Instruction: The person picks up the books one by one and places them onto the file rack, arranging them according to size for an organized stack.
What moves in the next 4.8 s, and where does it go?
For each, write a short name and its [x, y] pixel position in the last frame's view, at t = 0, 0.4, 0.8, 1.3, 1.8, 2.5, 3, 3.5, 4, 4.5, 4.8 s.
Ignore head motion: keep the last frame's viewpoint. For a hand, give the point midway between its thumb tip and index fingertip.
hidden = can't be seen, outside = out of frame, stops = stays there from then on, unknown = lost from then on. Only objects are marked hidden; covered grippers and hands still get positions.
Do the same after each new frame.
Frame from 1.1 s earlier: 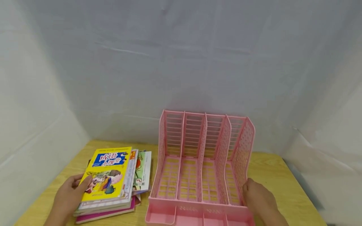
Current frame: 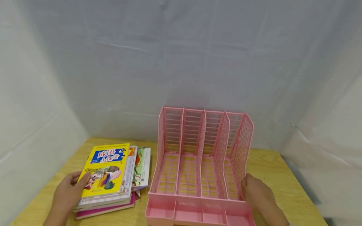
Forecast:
yellow book with blue title panel: [104, 170] [104, 170] [104, 170] [105, 171] [105, 171] [102, 166] [106, 157] [111, 146] stops

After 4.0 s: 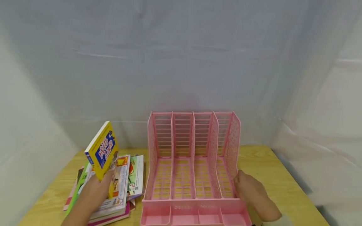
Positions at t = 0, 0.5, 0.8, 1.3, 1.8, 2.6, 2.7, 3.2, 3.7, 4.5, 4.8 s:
yellow book with blue title panel: [104, 154] [104, 155] [104, 155] [105, 153] [115, 160] [144, 168] [146, 163] [168, 166] [167, 170] [169, 162] [169, 162]
left hand: [107, 164] [107, 164] [107, 165] [107, 165] [128, 157] [149, 165] [150, 167] [163, 171] [166, 177] [168, 175] [167, 173]

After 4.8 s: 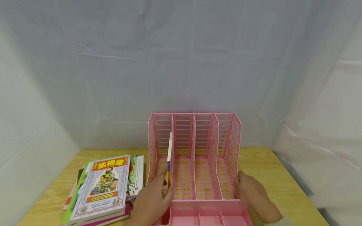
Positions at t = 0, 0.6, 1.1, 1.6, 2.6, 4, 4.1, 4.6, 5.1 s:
pale lavender book with red title banner: [105, 185] [105, 185] [105, 185] [105, 185] [105, 185] [96, 185] stops
left hand: [167, 173] [169, 171] [166, 171] [164, 170] [85, 189] [76, 184] stops

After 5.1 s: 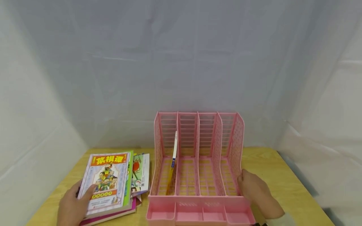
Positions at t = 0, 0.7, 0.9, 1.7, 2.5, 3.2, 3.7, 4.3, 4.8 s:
pale lavender book with red title banner: [105, 181] [105, 181] [105, 181] [105, 181] [92, 163] [117, 153] [120, 151] [120, 151] [115, 157]
left hand: [86, 177] [87, 177] [87, 178] [86, 178] [97, 166] [118, 159] [120, 161] [119, 163] [124, 153]

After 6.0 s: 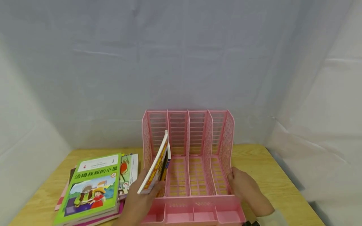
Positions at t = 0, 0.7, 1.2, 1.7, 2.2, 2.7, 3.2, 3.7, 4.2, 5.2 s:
pale lavender book with red title banner: [157, 165] [168, 164] [165, 158] [164, 159] stops
left hand: [159, 172] [165, 179] [163, 174] [162, 174] [159, 176] [160, 178] [160, 179] [160, 179] [159, 179] [154, 178]

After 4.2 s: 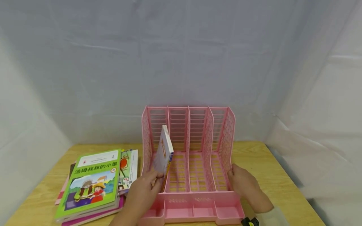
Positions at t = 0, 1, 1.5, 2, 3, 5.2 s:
green book with cartoon cover: [93, 181] [93, 181] [93, 181] [94, 182] [86, 186] [71, 157]

